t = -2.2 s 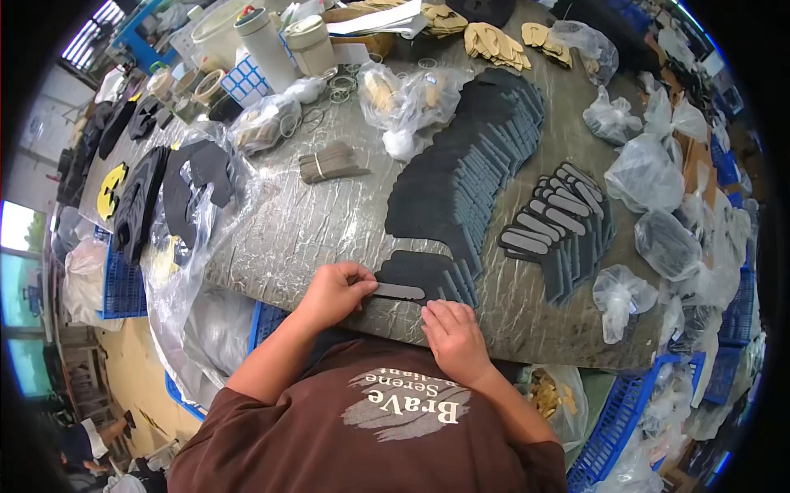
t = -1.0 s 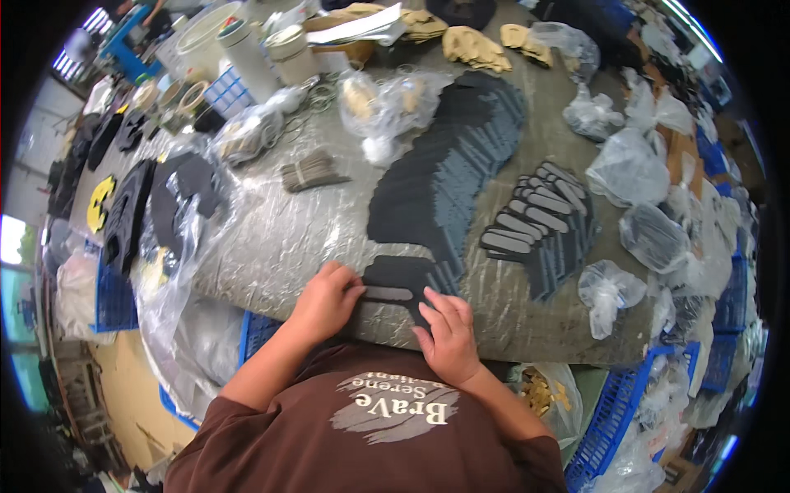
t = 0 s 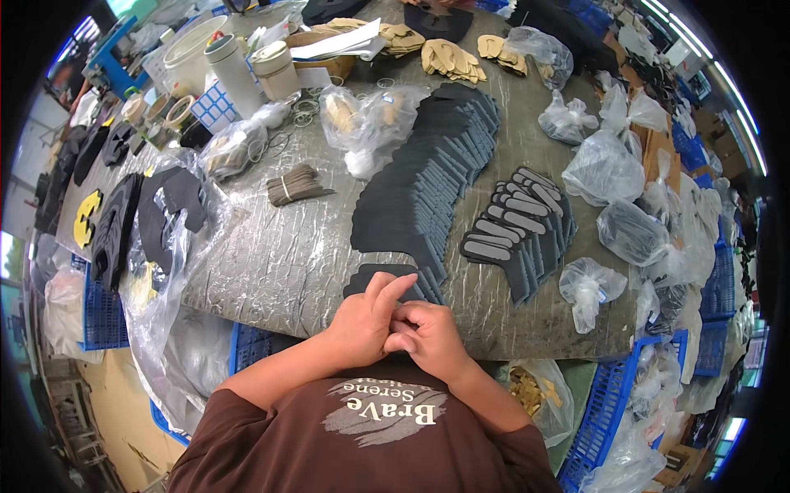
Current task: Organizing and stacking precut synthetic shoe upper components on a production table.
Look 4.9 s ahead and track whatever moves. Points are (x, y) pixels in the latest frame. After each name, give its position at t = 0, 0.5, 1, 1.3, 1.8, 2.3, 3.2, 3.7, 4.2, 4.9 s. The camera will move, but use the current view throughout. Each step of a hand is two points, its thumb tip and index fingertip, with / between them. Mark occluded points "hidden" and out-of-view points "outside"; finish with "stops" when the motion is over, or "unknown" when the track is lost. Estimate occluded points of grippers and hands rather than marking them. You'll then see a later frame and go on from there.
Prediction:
gray rounded strip: hidden (379, 330) (403, 330) (364, 277) (370, 292) (370, 293) (477, 259) stops
dark angled shoe panel: (401, 292) (401, 292) (401, 292) (401, 292) (401, 292) (391, 297) (505, 271) stops
left hand: (416, 351)/(408, 275) (377, 304)/(395, 279) (383, 316)/(382, 305) (345, 292)/(340, 288) (348, 293)/(346, 295) (349, 293)/(346, 295) (413, 332)/(403, 274) (413, 350)/(413, 288) (354, 285)/(351, 283) (363, 277)/(360, 277)
right hand: (387, 327)/(388, 322) (391, 322)/(391, 326) (401, 311)/(402, 311) (473, 278)/(484, 277) (409, 323)/(400, 307) (406, 320)/(401, 310) (426, 311)/(424, 301) (387, 328)/(384, 327) (459, 284)/(464, 281) (410, 301)/(413, 301)

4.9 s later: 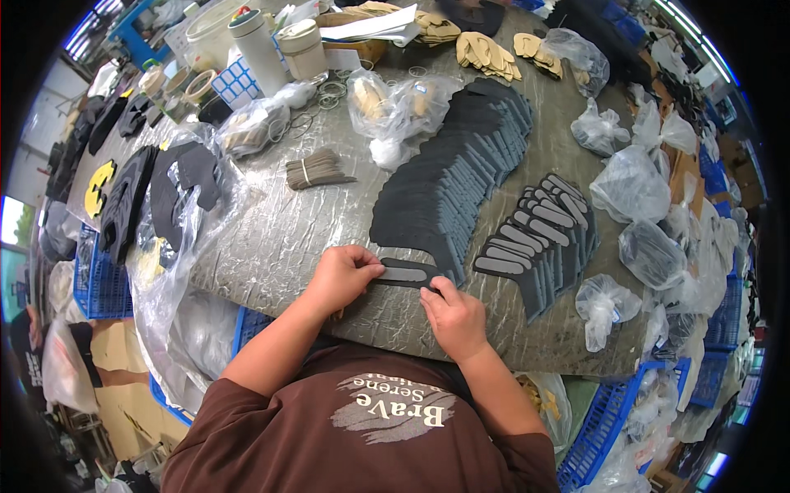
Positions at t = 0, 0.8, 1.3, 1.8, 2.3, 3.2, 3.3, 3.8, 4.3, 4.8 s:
gray rounded strip: (401, 275) (429, 285) (499, 265) (499, 265) (499, 265) (499, 265) (499, 265) (499, 265) hidden hidden
dark angled shoe panel: (428, 279) (457, 299) (528, 281) (528, 281) (528, 281) (528, 281) (528, 281) (528, 281) hidden hidden
gray rounded strip: hidden hidden hidden (414, 333) (416, 302) (385, 299) (385, 299) (388, 296) (492, 261) (501, 265)
dark angled shoe panel: hidden (421, 277) (421, 277) (421, 277) (426, 323) (409, 307) (408, 307) (410, 308) (470, 295) (528, 281)
bunch of paper-backed strips: (338, 314) hidden hidden hidden hidden (321, 332) (322, 332) (340, 342) (360, 353) hidden
wad of tan backing paper: hidden hidden (434, 321) (429, 345) hidden hidden hidden hidden hidden hidden
left hand: (379, 270)/(375, 269) (390, 286)/(390, 281) (430, 353)/(430, 273) (412, 313)/(430, 294) (392, 287)/(389, 290) (360, 294)/(356, 296) (361, 294)/(357, 296) (360, 293)/(357, 292) (385, 294)/(386, 302) (389, 332)/(382, 277)
right hand: (425, 299)/(428, 300) (461, 301)/(468, 283) (409, 319)/(405, 319) (422, 307)/(416, 302) (473, 285)/(485, 290) (413, 336)/(413, 325) (414, 338)/(413, 328) (416, 336)/(417, 323) (495, 278)/(504, 255) (395, 305)/(397, 282)

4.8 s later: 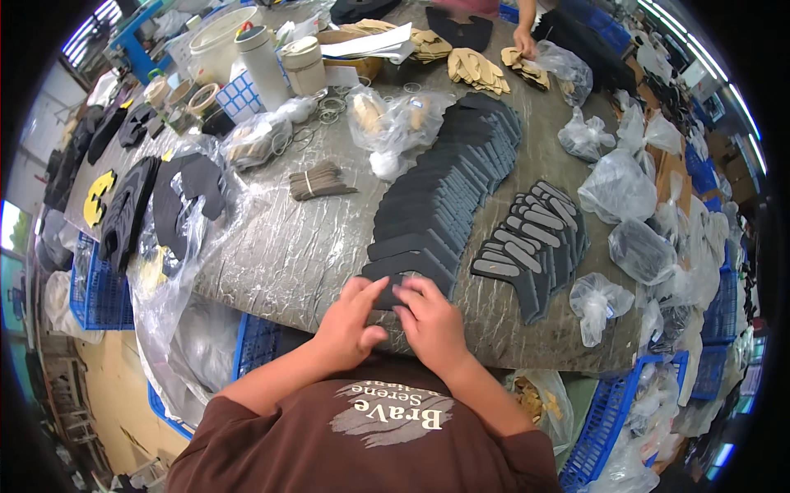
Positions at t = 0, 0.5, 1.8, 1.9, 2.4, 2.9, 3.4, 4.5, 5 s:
gray rounded strip: hidden hidden (380, 298) (382, 299) (382, 300) (401, 305) (493, 277) stops
dark angled shoe panel: (390, 297) (410, 301) (410, 301) (410, 301) (404, 308) (422, 316) (519, 294) stops
wad of tan backing paper: hidden hidden hidden hidden hidden hidden hidden (424, 331) (428, 356)
left hand: (394, 334)/(385, 282) (417, 353)/(410, 286) (351, 295)/(347, 297) (354, 296)/(350, 299) (355, 299)/(351, 301) (366, 302)/(360, 302) (432, 363)/(433, 291) (414, 350)/(426, 287) (405, 328)/(416, 313)
right hand: (398, 310)/(399, 288) (397, 326)/(396, 326) (421, 319)/(424, 316) (416, 328)/(413, 323) (414, 329)/(413, 323) (430, 314)/(437, 298) (413, 329)/(411, 325) (398, 335)/(398, 338) (417, 319)/(413, 317)

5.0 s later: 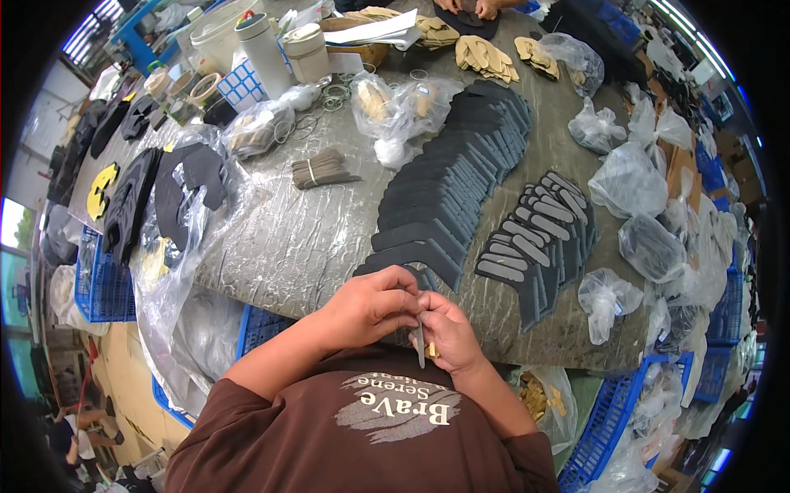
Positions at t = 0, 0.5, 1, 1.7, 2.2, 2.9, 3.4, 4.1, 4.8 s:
gray rounded strip: (420, 340) (386, 280) (390, 282) (403, 288) (504, 279) stops
dark angled shoe panel: (385, 281) (385, 281) (412, 292) (426, 303) (528, 299) (528, 299) (528, 299) (528, 299) hidden
gray rounded strip: hidden hidden hidden hidden hidden hidden (391, 273) (387, 278) (448, 288)
dark angled shoe panel: hidden hidden hidden hidden (386, 277) (386, 277) (386, 277) (408, 287) (475, 304)
wad of tan backing paper: (431, 350) hidden hidden (450, 308) (444, 322) (434, 347) (469, 312) hidden hidden
left hand: (408, 321)/(419, 306) (359, 280)/(354, 282) (366, 279)/(360, 280) (374, 284)/(364, 286) (438, 354)/(440, 280) (423, 352)/(434, 280) (364, 271)/(361, 272) (363, 276)/(359, 278) (389, 291)/(379, 285)
right hand: (420, 311)/(417, 310) (418, 309)/(422, 302) (417, 313)/(414, 305) (427, 305)/(434, 286) (434, 319)/(431, 312) (412, 320)/(409, 319) (473, 283)/(480, 286) (415, 309)/(414, 303) (478, 298)/(479, 290)

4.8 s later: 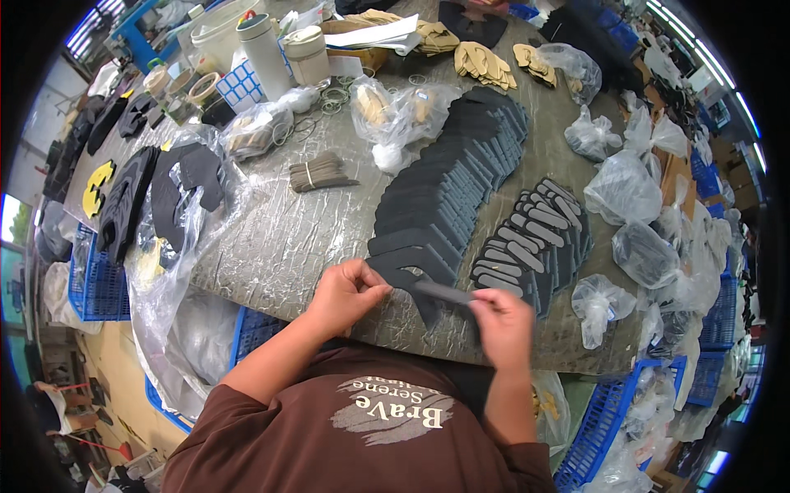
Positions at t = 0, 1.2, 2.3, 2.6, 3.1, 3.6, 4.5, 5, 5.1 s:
gray rounded strip: (444, 293) (497, 274) (497, 274) (497, 274) (497, 274) (497, 274) hidden hidden hidden
dark angled shoe panel: (470, 309) (522, 296) (522, 296) (522, 296) (522, 296) (522, 296) hidden hidden hidden
gray rounded strip: hidden hidden (408, 365) (379, 277) (388, 277) (388, 277) (503, 288) stops
dark angled shoe panel: (412, 282) (412, 282) (412, 282) (412, 282) (414, 279) (409, 283) (526, 307) stops
dark angled shoe panel: hidden hidden hidden hidden hidden hidden (414, 323) (354, 303) (354, 303)
wad of tan backing paper: hidden hidden (423, 368) (454, 326) hidden hidden hidden hidden hidden
left hand: (385, 295)/(376, 289) (428, 369)/(435, 287) (406, 330)/(418, 313) (354, 284)/(351, 285) (363, 276)/(359, 278) (363, 275)/(359, 273) (416, 320)/(424, 262) (419, 381)/(432, 287) (418, 380)/(432, 286)
right hand: (473, 303)/(474, 295) (403, 330)/(401, 329) (418, 327)/(412, 329) (460, 300)/(466, 302) (414, 311)/(413, 300) (416, 314)/(414, 304) (467, 314)/(464, 306) (391, 334)/(390, 332) (390, 332)/(388, 331)

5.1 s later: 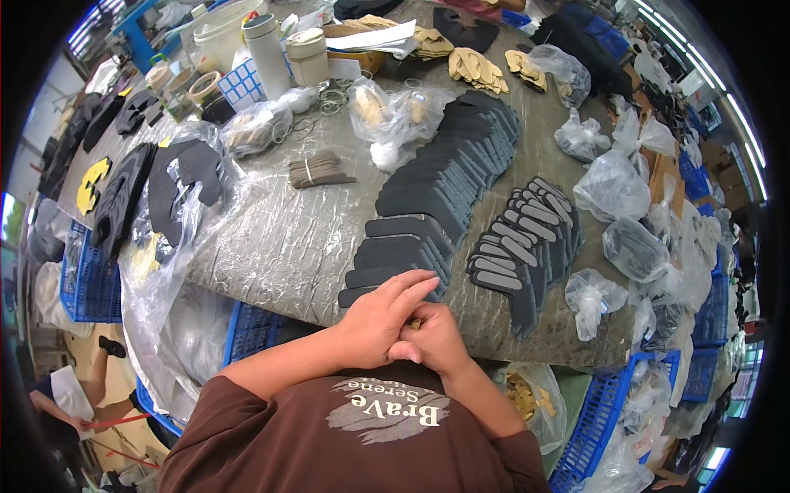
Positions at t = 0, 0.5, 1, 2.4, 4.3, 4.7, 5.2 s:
gray rounded strip: hidden (385, 318) (382, 314) (369, 293) (492, 269) stops
dark angled shoe panel: (353, 297) hidden hidden (395, 299) (516, 289) stops
bunch of paper-backed strips: hidden (368, 348) (359, 344) (312, 342) hidden hidden hidden
wad of tan backing paper: hidden (414, 353) (410, 325) hidden hidden (406, 328) (408, 326)
left hand: (419, 370)/(431, 278) (387, 276)/(411, 285) (395, 283)/(395, 286) (345, 294)/(339, 297) (391, 340)/(397, 281) (403, 369)/(403, 278) (394, 362)/(401, 273)
right hand: (388, 326)/(387, 325) (396, 321)/(401, 320) (383, 323)/(380, 324) (398, 322)/(396, 311) (388, 323)/(387, 316) (384, 328)/(384, 328) (383, 326)/(383, 328)

